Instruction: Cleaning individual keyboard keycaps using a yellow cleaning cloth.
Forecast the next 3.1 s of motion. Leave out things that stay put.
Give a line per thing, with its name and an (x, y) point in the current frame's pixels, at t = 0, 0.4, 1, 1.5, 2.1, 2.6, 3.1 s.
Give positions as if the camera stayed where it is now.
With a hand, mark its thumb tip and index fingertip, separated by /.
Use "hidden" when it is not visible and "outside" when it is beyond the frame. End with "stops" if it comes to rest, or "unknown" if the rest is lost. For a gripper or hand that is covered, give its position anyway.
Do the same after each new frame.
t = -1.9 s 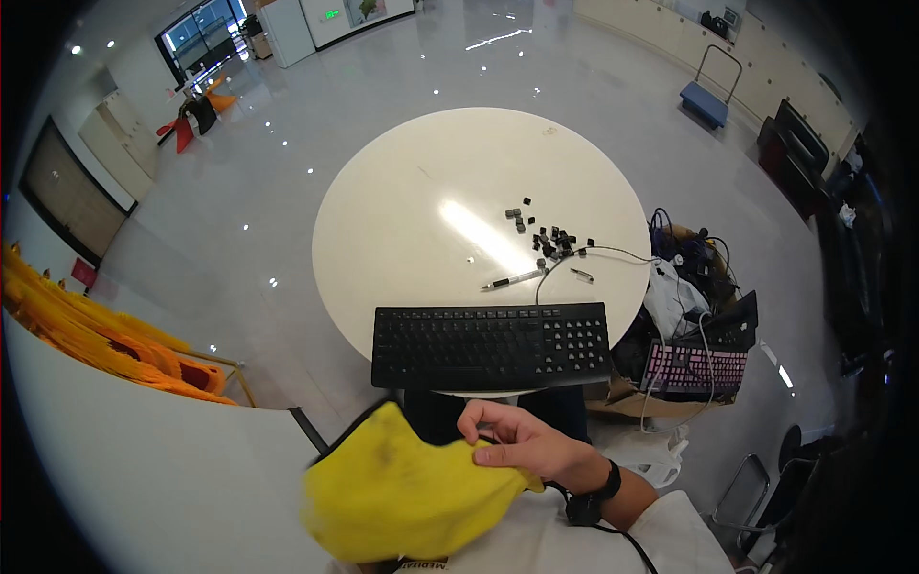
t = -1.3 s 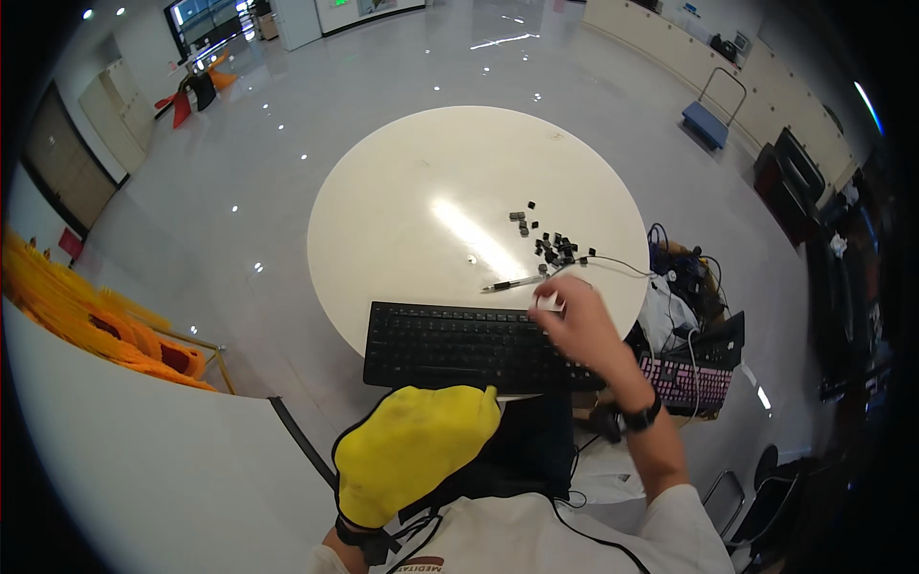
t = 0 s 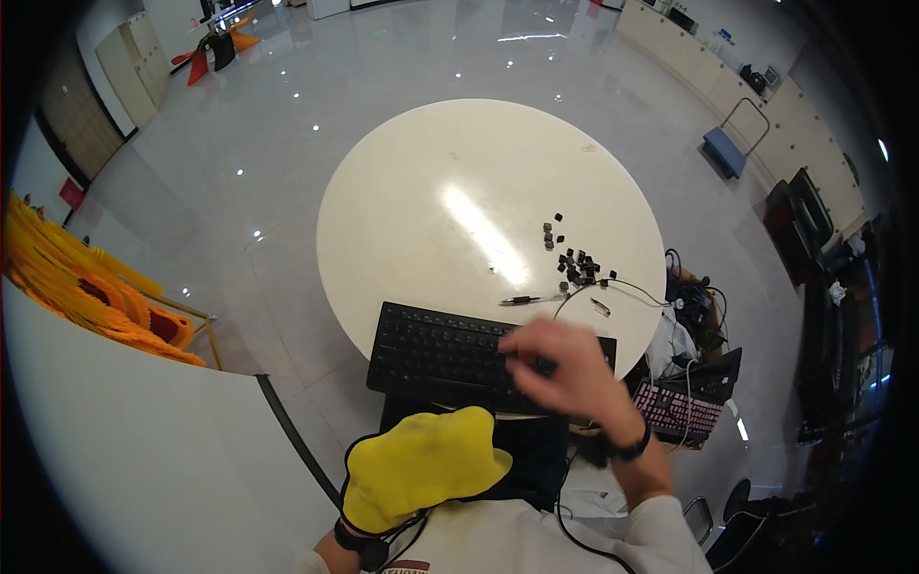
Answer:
yellow cleaning cloth: (421, 462) (458, 468) (451, 468) (445, 470) stops
left hand: (489, 466)/(479, 440) (498, 477)/(508, 440) (493, 482)/(494, 438) (484, 475)/(491, 433) stops
right hand: (514, 362)/(508, 344) (475, 498)/(471, 481) (475, 496)/(464, 485) (467, 495)/(462, 481) (467, 473)/(474, 464) (461, 497)/(477, 493) (462, 467)/(484, 476)

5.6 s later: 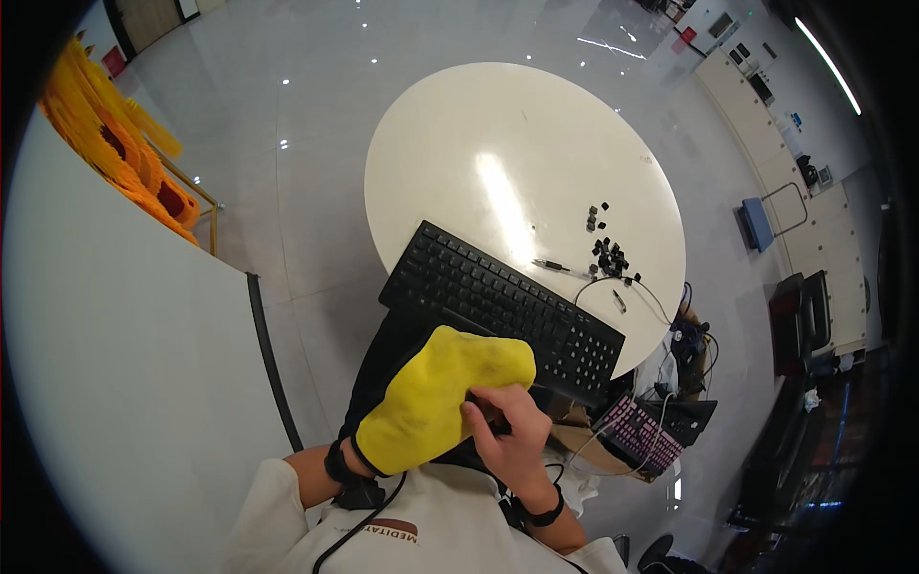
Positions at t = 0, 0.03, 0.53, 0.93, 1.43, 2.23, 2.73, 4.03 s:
left hand: (486, 390)/(507, 353) (485, 389)/(507, 352) (477, 392)/(499, 351) (479, 396)/(503, 355) (483, 402)/(501, 368) (480, 397)/(499, 373) (481, 393)/(505, 376) (474, 411)/(488, 378)
right hand: (466, 405)/(475, 391) (467, 406)/(477, 391) (474, 410)/(483, 403) (476, 413)/(479, 408) (566, 371)/(576, 366) (577, 338)/(581, 330) (578, 336)/(583, 330) (608, 264)/(609, 259)

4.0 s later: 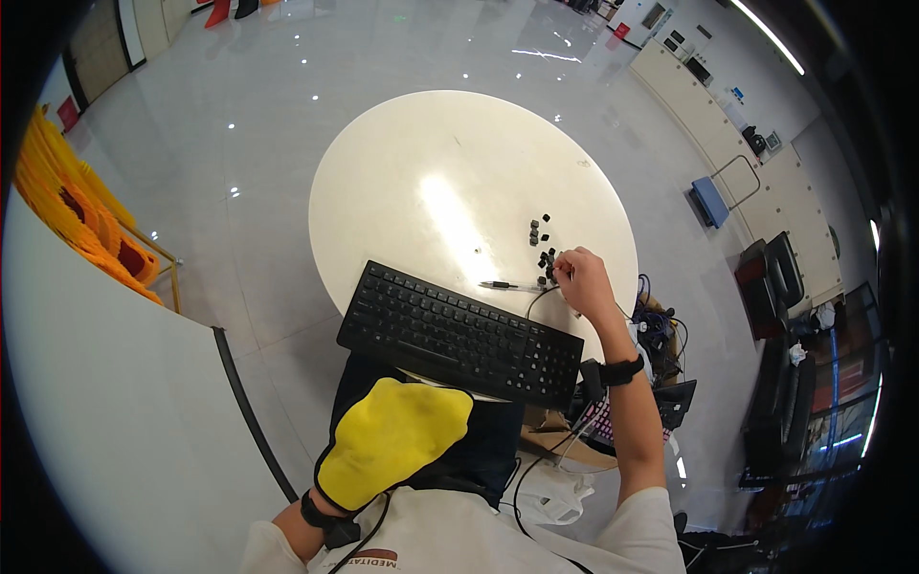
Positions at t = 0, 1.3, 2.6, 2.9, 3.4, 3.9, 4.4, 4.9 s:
yellow cleaning cloth: (392, 438) (380, 435) (392, 430) (392, 430) (394, 427) (398, 417) (409, 426) (427, 423)
black keycap: (533, 241) (526, 304) hidden hidden hidden hidden hidden hidden
left hand: (443, 435)/(450, 402) (436, 433)/(435, 397) (419, 455)/(423, 423) (424, 450)/(427, 417) (424, 430)/(427, 398) (426, 436)/(423, 400) (432, 402)/(454, 391) (452, 415)/(473, 395)
right hand: (557, 272)/(557, 267) (527, 308)/(529, 300) (401, 462)/(405, 452) (400, 457)/(406, 446) (398, 436)/(406, 429) (374, 454)/(380, 444) (386, 447)/(395, 439) (390, 449)/(401, 442)

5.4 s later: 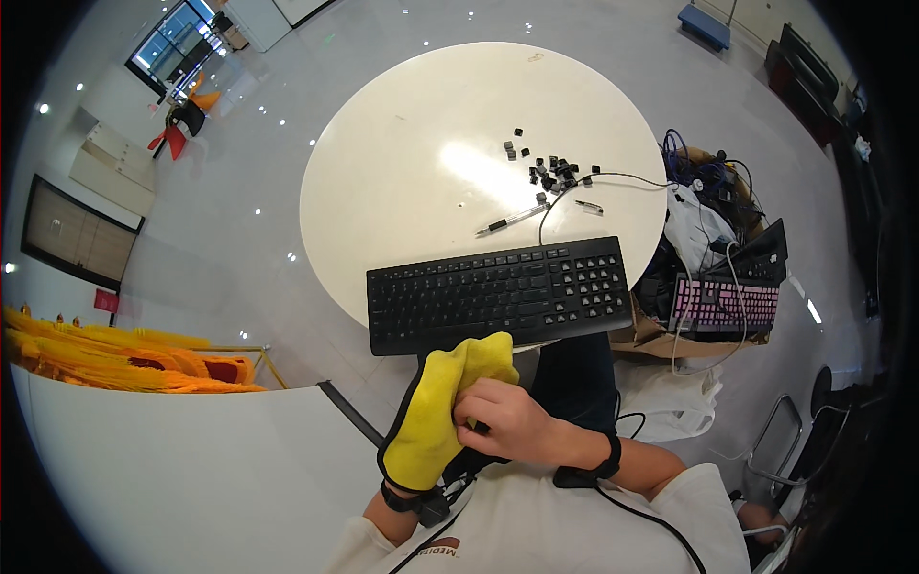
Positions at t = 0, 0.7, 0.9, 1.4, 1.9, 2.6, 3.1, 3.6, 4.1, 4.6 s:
left hand: (454, 373)/(486, 349) (467, 387)/(466, 348) (462, 395)/(462, 355) (456, 391)/(461, 354) (469, 386)/(467, 355) (489, 388)/(470, 348) (482, 387)/(468, 346) (482, 388)/(468, 351) stops
right hand: (460, 423)/(465, 415) (462, 413)/(459, 400) (464, 415)/(467, 405) (466, 416)/(466, 404) (478, 411)/(477, 400) (580, 297)/(578, 286) (583, 295)/(579, 288) (581, 298)/(580, 290) (580, 295)/(578, 287) (582, 296)/(574, 279)

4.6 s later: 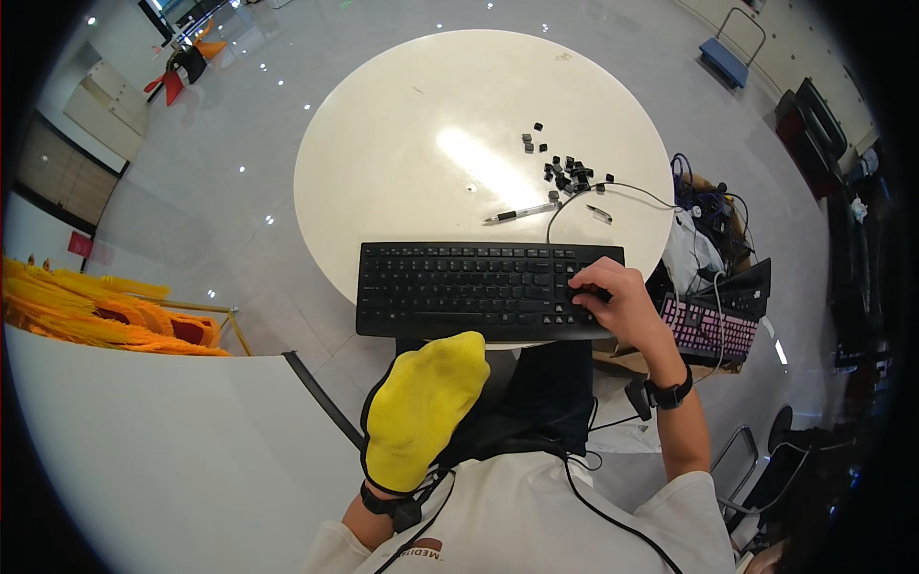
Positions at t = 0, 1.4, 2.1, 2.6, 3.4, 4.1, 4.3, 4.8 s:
yellow cleaning cloth: (422, 408) (425, 407) (425, 407) (427, 407) (405, 421) (404, 421) (399, 422) (444, 403)
left hand: (480, 383)/(472, 350) (484, 387)/(476, 362) (487, 386)/(478, 365) (498, 377)/(486, 361) (460, 390)/(457, 367) (438, 386)/(430, 357) (440, 388)/(428, 360) (506, 400)/(493, 357)
right hand: (578, 301)/(575, 283) (578, 299)/(576, 294) (579, 301)/(579, 293) (588, 294)/(580, 293) (547, 155)/(542, 146) (548, 155)/(546, 151) (543, 161)/(542, 154) (517, 408)/(507, 397)

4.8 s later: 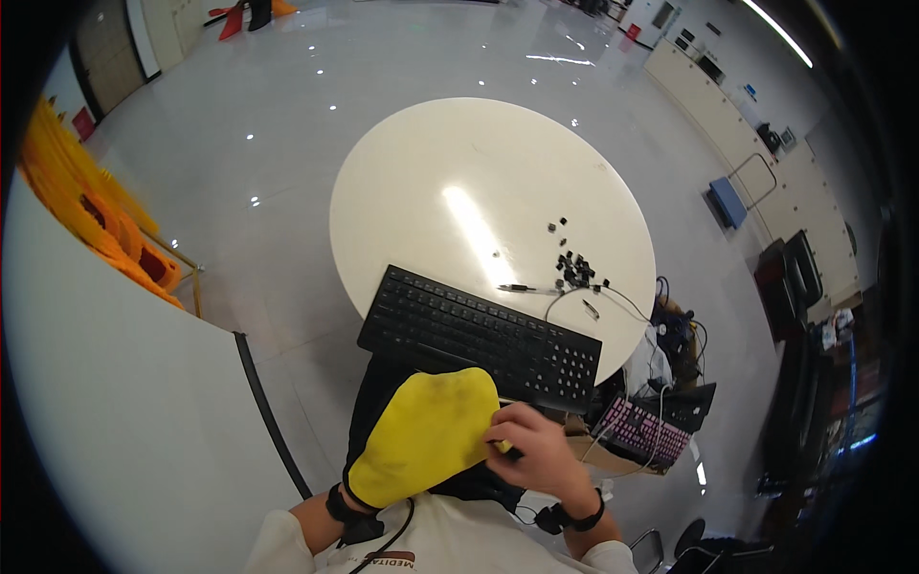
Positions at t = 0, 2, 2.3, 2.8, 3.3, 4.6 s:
yellow cleaning cloth: (424, 430) (436, 423) (430, 432) (444, 443) (384, 418) (430, 452)
left hand: (479, 441)/(481, 401) (453, 410)/(481, 390) (444, 410)/(471, 389) (463, 432)/(475, 393) (420, 411)/(431, 367) (458, 414)/(467, 392)
right hand: (487, 451)/(484, 438) (433, 462)/(439, 451) (444, 444)/(455, 434) (456, 448)/(473, 456) (401, 446)/(410, 446) (437, 432)/(448, 429)

